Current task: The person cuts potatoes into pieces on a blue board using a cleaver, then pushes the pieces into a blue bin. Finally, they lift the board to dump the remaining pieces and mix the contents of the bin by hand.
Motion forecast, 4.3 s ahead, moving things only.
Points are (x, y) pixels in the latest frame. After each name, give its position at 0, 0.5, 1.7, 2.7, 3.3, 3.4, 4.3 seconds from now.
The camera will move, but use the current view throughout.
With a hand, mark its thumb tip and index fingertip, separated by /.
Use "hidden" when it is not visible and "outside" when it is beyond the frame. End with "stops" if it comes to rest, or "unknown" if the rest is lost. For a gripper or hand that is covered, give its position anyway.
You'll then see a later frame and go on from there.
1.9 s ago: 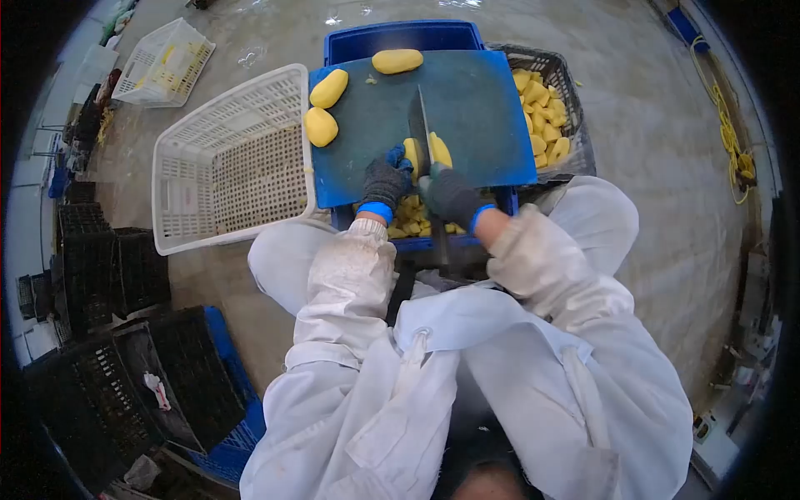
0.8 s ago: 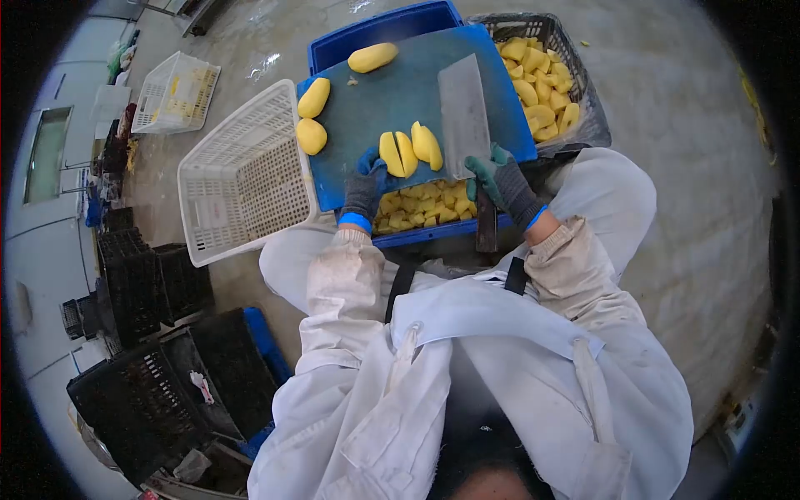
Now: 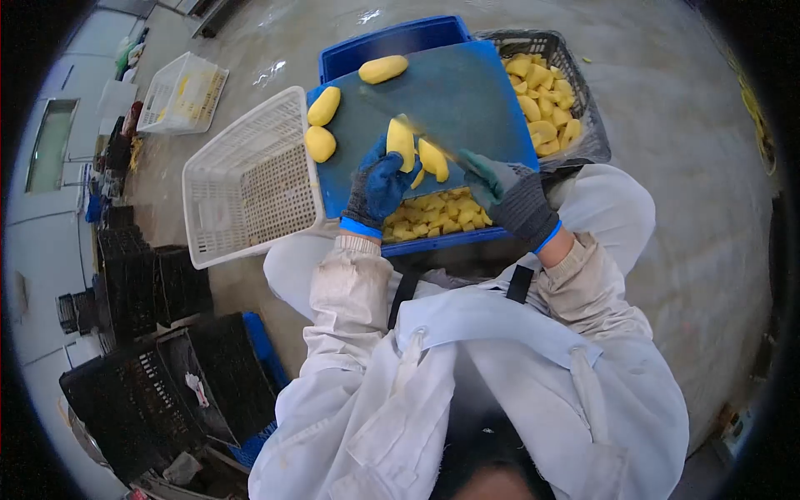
steel cleaver: (419, 131) (446, 128) (610, 78) (591, 86) (591, 89) (592, 90) (575, 92)
peeled potato cut into wedges: (405, 147) (461, 113) (581, 81) (404, 159) (379, 136) (384, 133) (411, 160)
left hand: (397, 154)/(405, 134) (459, 154)/(467, 121) (574, 86)/(583, 74) (415, 166)/(393, 146) (361, 142)/(392, 127) (369, 140)/(396, 126) (396, 162)/(372, 136)
right hand: (471, 182)/(460, 152) (516, 184)/(506, 148) (605, 124)/(604, 121) (590, 126)/(592, 127) (593, 128)/(593, 129) (592, 129)/(592, 130) (578, 138)/(581, 137)

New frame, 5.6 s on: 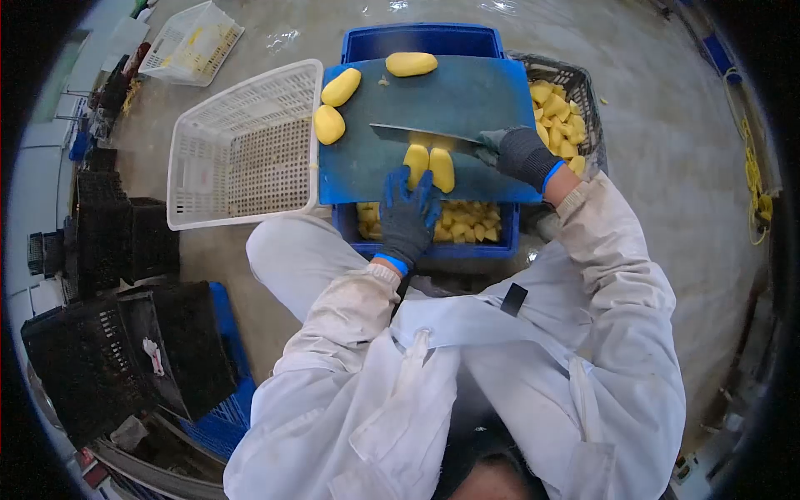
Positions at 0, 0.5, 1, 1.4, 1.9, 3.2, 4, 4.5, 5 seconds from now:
steel cleaver: (428, 136) (419, 146) (423, 157) (426, 162) (424, 161) (486, 141) (494, 128) (459, 139) (448, 128)
long peeled potato: (411, 64) (411, 64) (411, 64) (411, 64) (411, 64) (411, 64) (444, 152) stops
left hand: (434, 205)/(427, 172) (440, 217)/(436, 179) (439, 218)/(434, 179) (440, 222)/(434, 184) (437, 218)/(429, 183) (415, 136)/(419, 115) (445, 154)/(431, 139) (439, 153)/(427, 138) (439, 150)/(428, 132)
right hand: (483, 155)/(485, 147) (472, 161)/(477, 154) (475, 173)/(482, 165) (486, 179)/(490, 168) (466, 189)/(472, 182) (524, 187)/(526, 177) (511, 171)/(508, 174) (473, 195)/(485, 186) (460, 177)/(473, 172)

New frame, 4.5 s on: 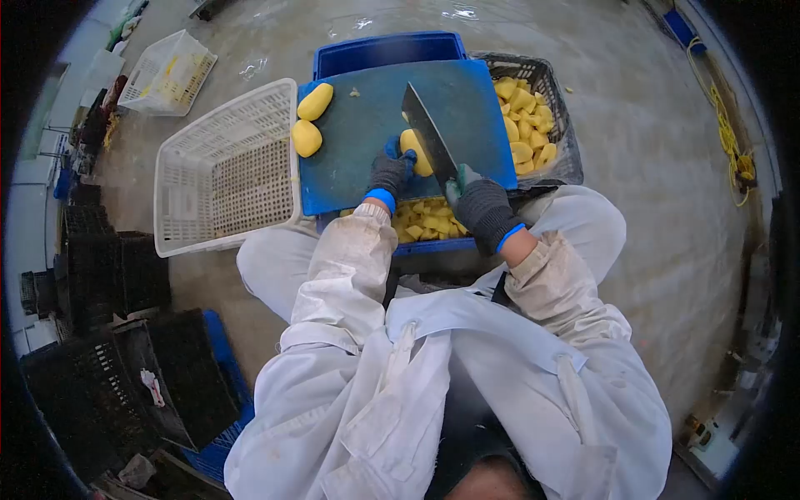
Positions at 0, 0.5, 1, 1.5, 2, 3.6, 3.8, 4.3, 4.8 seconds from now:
steel cleaver: (430, 135) (418, 126) (400, 134) (475, 139) (505, 145) (439, 176) (440, 178) (421, 178) (401, 182)
long peeled potato: (416, 152) (416, 153) (393, 154) (381, 152) (374, 151) (352, 176) (368, 179) (385, 176) (390, 173)
left hand: (413, 153)/(401, 141) (413, 151)/(401, 137) (403, 167)/(376, 147) (393, 170)/(375, 136) (352, 154)/(381, 135) (348, 166)/(344, 154) (367, 168)/(356, 150) (376, 184)/(373, 182) (380, 185)/(378, 183)
right hand: (449, 186)/(460, 177) (435, 171)/(447, 165) (411, 186)/(420, 178) (481, 192)/(482, 180) (501, 182)/(500, 184) (470, 234)/(466, 224) (470, 233)/(467, 223) (451, 230)/(451, 214) (437, 230)/(445, 224)

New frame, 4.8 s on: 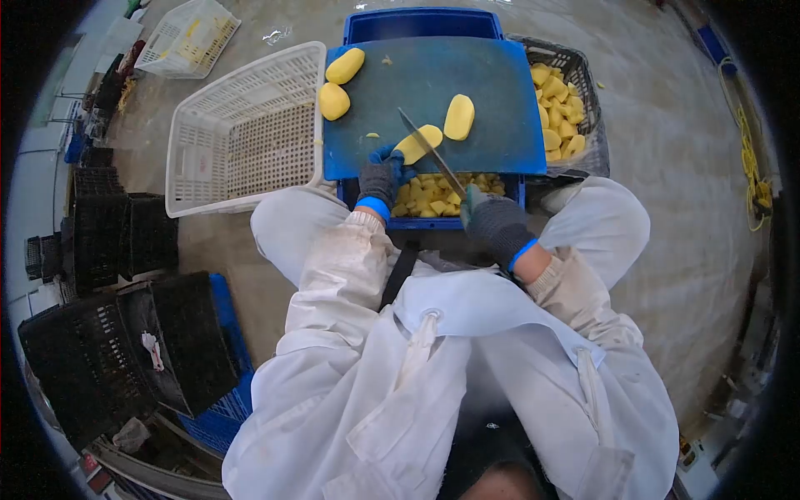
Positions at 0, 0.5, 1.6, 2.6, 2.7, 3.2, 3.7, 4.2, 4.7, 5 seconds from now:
steel cleaver: (431, 152) (430, 154) (434, 161) (490, 164) (495, 163) (501, 160) (515, 155) (513, 155) (492, 157) (445, 163)
long peeled potato: (419, 144) (412, 146) (409, 157) (414, 143) (414, 143) (420, 139) (422, 130) (412, 124) (408, 144) (404, 144)
left hand: (408, 155)/(405, 153) (408, 170)/(398, 159) (401, 165)/(398, 156) (397, 174)/(387, 161) (403, 175)/(393, 160) (420, 146)/(413, 117) (428, 142)/(417, 114) (397, 129)/(419, 122) (404, 151)/(409, 125) (390, 151)/(382, 141)
right hand: (465, 206)/(473, 201) (467, 205)/(473, 196) (470, 209)/(476, 201) (510, 218)/(509, 217) (514, 214)/(511, 215) (518, 212)/(515, 210) (524, 208)/(519, 206) (523, 210)/(519, 207) (511, 213)/(511, 206) (484, 210)/(488, 199)

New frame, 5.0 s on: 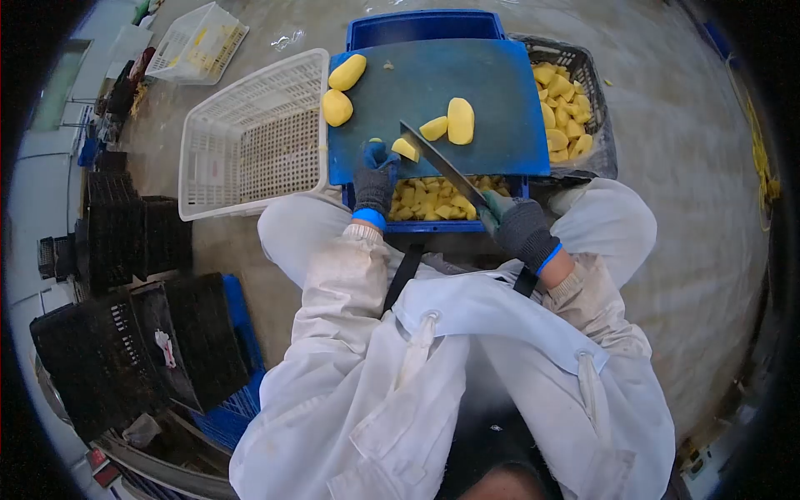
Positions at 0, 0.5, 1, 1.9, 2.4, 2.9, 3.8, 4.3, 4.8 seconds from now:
steel cleaver: (444, 167) (420, 156) (439, 145) (566, 123) (526, 120) (438, 170) (481, 158) (453, 174) (497, 162)
long peeled potato: (405, 149) (406, 149) (403, 161) (423, 138) (413, 150) (412, 160) (417, 158) (424, 156) (437, 160)
left hand: (392, 155)/(385, 146) (400, 149)/(399, 149) (396, 165)/(393, 159) (450, 100)/(447, 76) (404, 156)/(405, 147) (401, 175)/(400, 158) (409, 167)/(417, 144) (428, 165)/(415, 148) (443, 176)/(436, 152)
right hand: (483, 213)/(487, 202) (474, 195)/(480, 188) (477, 180)/(480, 173) (555, 164)/(550, 165) (529, 174)/(524, 172) (472, 214)/(481, 211) (505, 213)/(509, 205) (480, 218)/(491, 219) (515, 216)/(516, 210)

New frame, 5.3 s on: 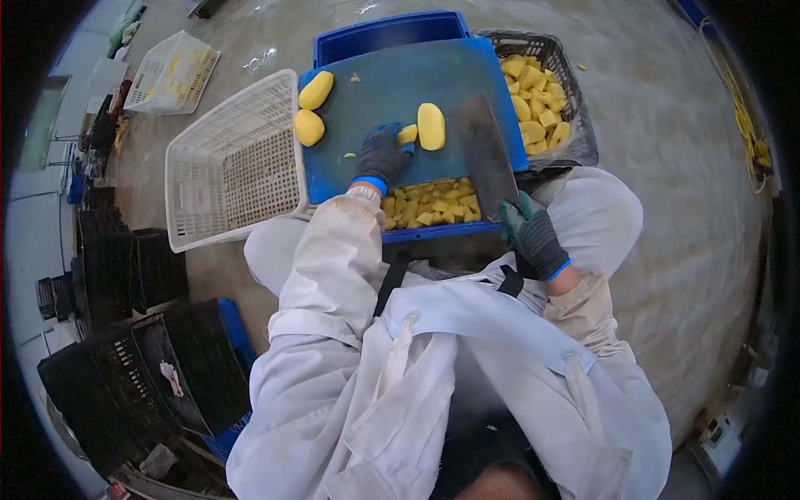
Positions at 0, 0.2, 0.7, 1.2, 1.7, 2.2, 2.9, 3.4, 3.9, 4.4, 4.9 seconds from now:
steel cleaver: (485, 154) (474, 156) (480, 155) (456, 141) (505, 109) (602, 86) (547, 92) (411, 149) (399, 158) (403, 158) (416, 166)
tapered potato chunk: (408, 135) (394, 144) (405, 154) (455, 104) (509, 85) (551, 66) (432, 126) (382, 158) (382, 159) (383, 161) (398, 161)
left hand: (411, 148)/(396, 126) (398, 161)/(385, 139) (405, 159)/(403, 141) (457, 116)/(464, 99) (515, 97)/(518, 78) (553, 50)/(559, 47) (391, 156)/(399, 134) (386, 170)/(367, 156) (384, 172)/(369, 165) (375, 162)/(372, 140) (401, 170)/(387, 157)
right hand: (502, 205)/(501, 202) (497, 208)/(496, 204) (500, 210)/(499, 202) (532, 188)/(525, 152) (568, 173)/(565, 141) (593, 138)/(588, 131) (561, 141)/(566, 128) (465, 180)/(471, 170) (456, 173)/(458, 164) (460, 184)/(461, 172) (456, 215)/(466, 207)

